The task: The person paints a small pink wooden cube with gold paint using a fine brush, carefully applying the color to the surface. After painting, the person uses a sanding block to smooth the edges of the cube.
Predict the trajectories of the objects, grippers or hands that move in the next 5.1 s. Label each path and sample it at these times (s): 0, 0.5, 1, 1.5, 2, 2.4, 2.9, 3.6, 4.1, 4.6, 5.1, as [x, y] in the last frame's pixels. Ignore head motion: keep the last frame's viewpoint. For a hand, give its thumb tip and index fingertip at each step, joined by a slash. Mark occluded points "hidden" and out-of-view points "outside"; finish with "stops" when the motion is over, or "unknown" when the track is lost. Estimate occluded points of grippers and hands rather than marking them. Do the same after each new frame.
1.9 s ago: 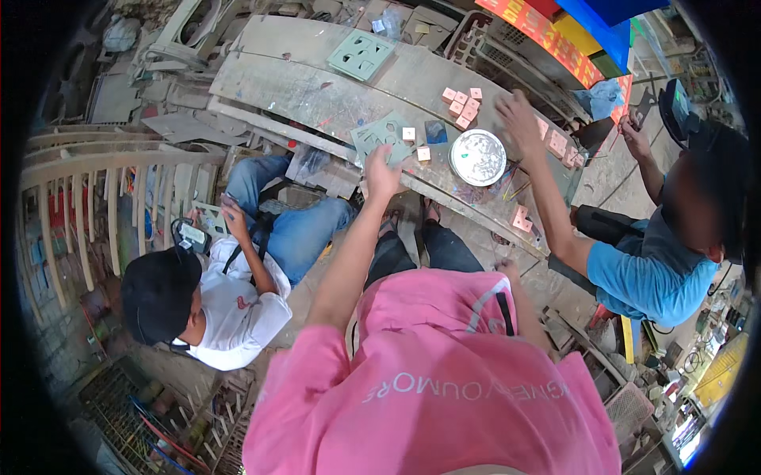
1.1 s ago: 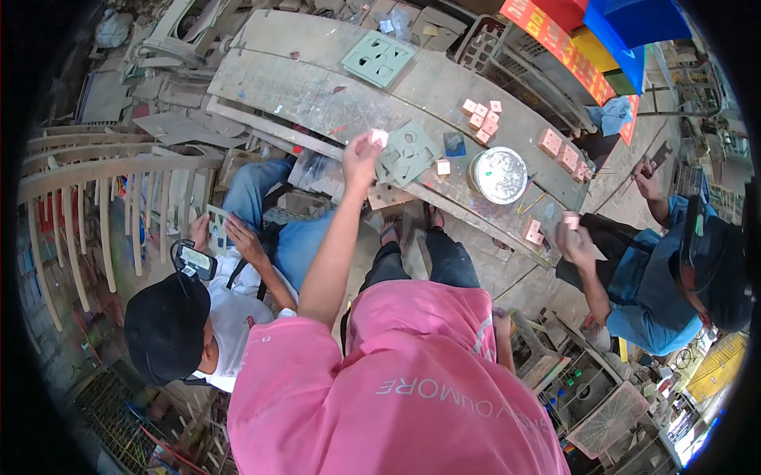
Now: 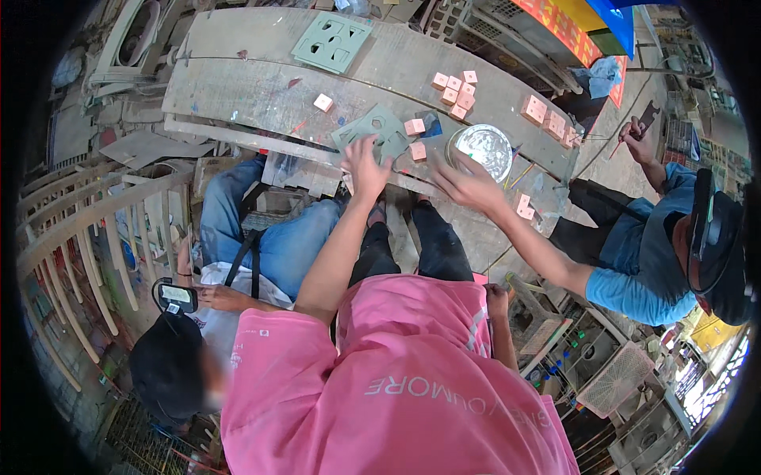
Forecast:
small pink wooden cube: [417, 151] [417, 151] [417, 151] [417, 151] [417, 151] [423, 155] [507, 323] [483, 430] [492, 422] [492, 427] [484, 421]
small pink wooden cube: [414, 126] [412, 120] [393, 120] [410, 109] [427, 100] [439, 93] stops
thin red paintbrush: hidden hidden hidden hidden hidden hidden [570, 383] [556, 424] [548, 433] [548, 429] [534, 434]
left hand: [388, 159]/[377, 137] [409, 131]/[402, 114] [391, 129]/[388, 117] [401, 132]/[389, 111] [417, 162]/[410, 142] [426, 168]/[420, 147] [489, 326]/[512, 296] [480, 416]/[497, 397] [482, 420]/[495, 382] [480, 418]/[496, 395] [470, 393]/[490, 394]
right hand: [487, 288]/[482, 287] [488, 291]/[483, 290] [486, 286]/[481, 286] [484, 290]/[479, 289] [485, 292]/[479, 291] [485, 287]/[481, 291] [561, 367]/[553, 364] [506, 416]/[525, 420] [514, 415]/[523, 422] [513, 419]/[527, 424] [504, 426]/[516, 430]

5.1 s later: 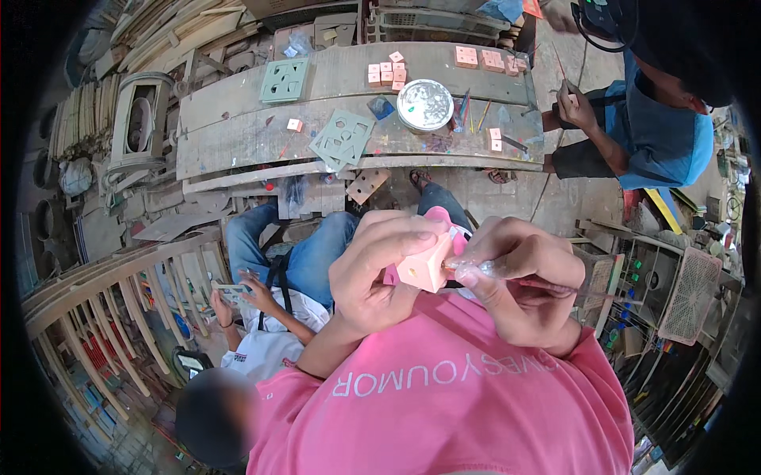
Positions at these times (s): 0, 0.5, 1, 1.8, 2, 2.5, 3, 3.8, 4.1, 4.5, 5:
small pink wooden cube: [426, 264] [418, 258] [423, 260] [425, 269] [420, 263] [417, 272] [423, 271] [437, 267] [438, 280] [446, 280] [447, 283]
thin red paintbrush: [523, 280] [537, 283] [536, 277] [528, 270] [535, 270] [531, 295] [532, 308] [539, 297] [540, 305] [518, 351] [542, 310]
left hand: [429, 262]/[424, 232] [427, 263]/[411, 232] [429, 266]/[415, 236] [420, 262]/[416, 260] [412, 259]/[407, 248] [400, 282]/[424, 242] [423, 293]/[427, 238] [459, 283]/[428, 258] [433, 279]/[440, 275] [440, 285]/[430, 267] [456, 282]/[436, 276]
right hand: [467, 273]/[488, 278] [462, 265]/[473, 270] [467, 264]/[482, 268] [461, 274]/[495, 276] [460, 268]/[481, 273] [471, 281]/[481, 282] [479, 285]/[485, 285] [471, 287]/[503, 289] [473, 292]/[496, 298] [476, 303]/[496, 309] [479, 295]/[502, 299]

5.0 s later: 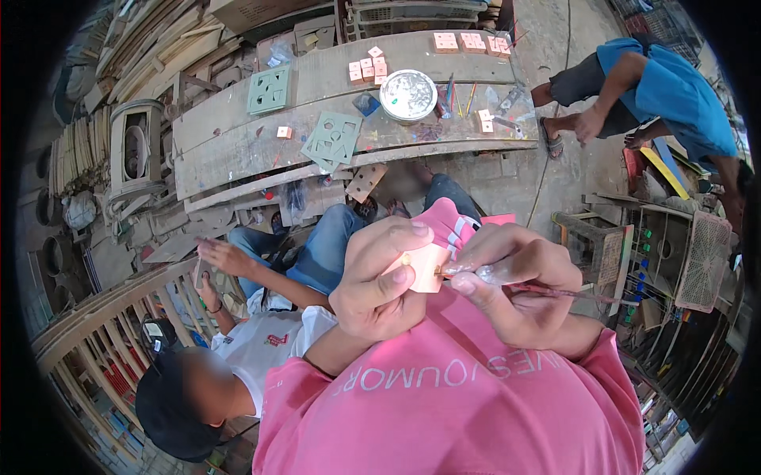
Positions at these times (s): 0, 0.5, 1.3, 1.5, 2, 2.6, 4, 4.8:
small pink wooden cube: [422, 267] [424, 275] [427, 271] [425, 269] [432, 270] [426, 267] [453, 215] [546, 147]
thin red paintbrush: [535, 289] [519, 307] [545, 285] [541, 298] [541, 298] [541, 298] [594, 239] [636, 176]
left hand: [444, 267]/[411, 261] [436, 292]/[415, 236] [438, 275]/[431, 236] [436, 272]/[414, 241] [445, 282]/[409, 255] [409, 272]/[430, 230] [446, 221]/[470, 185] [535, 118]/[552, 132]
right hand: [464, 278]/[489, 281] [471, 289]/[486, 292] [478, 274]/[501, 275] [471, 281]/[496, 284] [471, 281]/[498, 285] [477, 279]/[484, 277] [532, 223]/[558, 221] [580, 168]/[602, 162]

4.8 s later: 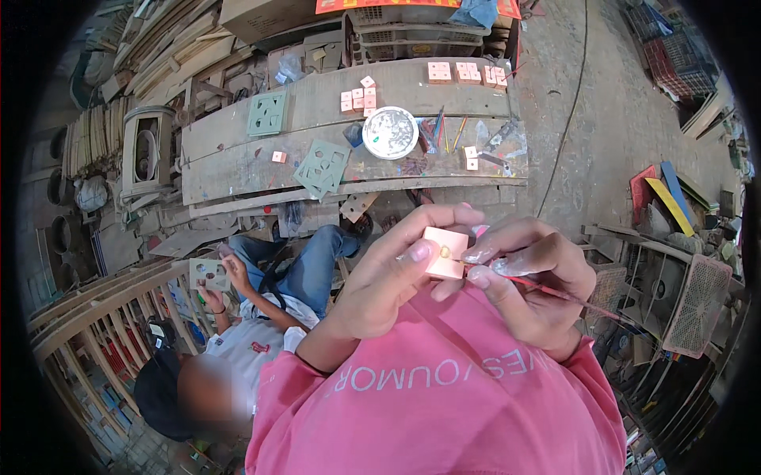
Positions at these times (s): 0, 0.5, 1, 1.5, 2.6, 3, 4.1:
small pink wooden cube: [444, 253] [456, 253] [457, 238] [464, 207] [486, 199] [494, 188] [487, 172]
thin red paintbrush: [548, 290] [561, 262] [559, 229] [570, 211] [593, 210] [593, 200] [596, 203]
left hand: [424, 231]/[467, 227] [446, 206]/[464, 255] [451, 201]/[461, 233] [457, 196]/[476, 200] [504, 262]/[501, 178] [522, 242]/[517, 151] [514, 208]/[504, 155]
right hand: [477, 276]/[506, 272] [489, 252]/[512, 251] [488, 241]/[519, 238] [502, 223]/[533, 215] [526, 204]/[554, 206] [534, 192]/[560, 196] [524, 179]/[547, 190]

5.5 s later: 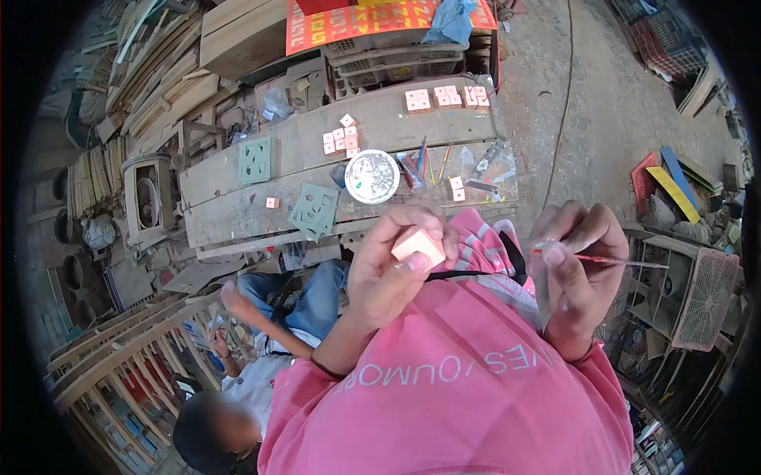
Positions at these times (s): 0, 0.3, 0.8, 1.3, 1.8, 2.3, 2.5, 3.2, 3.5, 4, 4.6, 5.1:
small pink wooden cube: [419, 249] [414, 256] [431, 275] [455, 282] [461, 275] [464, 279] [462, 279] [451, 268] [446, 260] [463, 280] [463, 284] [450, 283]
thin red paintbrush: [597, 259] [573, 267] [572, 281] [549, 318] [556, 338] [556, 310] [556, 303] [557, 298] [590, 283] [595, 274] [568, 307] [565, 313]
left hand: [420, 259]/[430, 221] [393, 262]/[431, 225] [409, 277]/[446, 249] [461, 312]/[476, 237] [477, 294]/[487, 233] [481, 299]/[480, 235] [479, 303]/[476, 238] [473, 297]/[454, 218] [463, 279]/[459, 212] [492, 302]/[475, 234] [473, 319]/[466, 238] [456, 318]/[444, 237]
right hand: [544, 251]/[571, 254] [519, 260]/[549, 261] [510, 278]/[544, 275] [480, 297]/[505, 298] [495, 293]/[512, 304] [501, 292]/[519, 294] [498, 296]/[515, 296] [496, 283]/[516, 285] [534, 267]/[558, 268] [550, 260]/[570, 254] [512, 299]/[532, 294] [510, 305]/[537, 299]

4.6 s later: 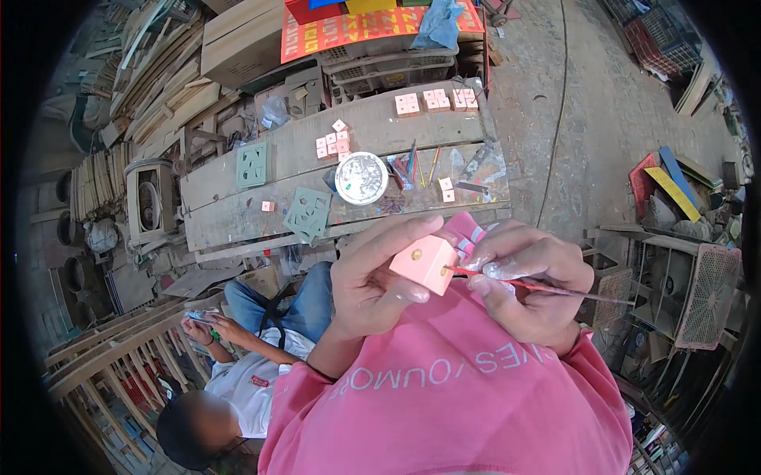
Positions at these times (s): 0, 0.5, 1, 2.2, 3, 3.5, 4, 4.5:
small pink wooden cube: [424, 262] [410, 261] [401, 265] [399, 261] [409, 263] [413, 241] [426, 245] [428, 243]
thin red paintbrush: [539, 286] [534, 291] [520, 278] [517, 269] [523, 268] [536, 274] [583, 240] [574, 247]
left hand: [436, 300]/[426, 217] [415, 295]/[405, 217] [425, 306]/[418, 231] [422, 272]/[408, 222] [434, 276]/[411, 232] [434, 260]/[414, 224] [432, 270]/[413, 225] [413, 259]/[406, 227]
right hand: [477, 279]/[496, 272] [474, 284]/[502, 276] [457, 270]/[480, 266] [455, 264]/[488, 272] [470, 266]/[488, 270] [482, 272]/[506, 271] [548, 223]/[560, 233] [536, 231]/[551, 240]

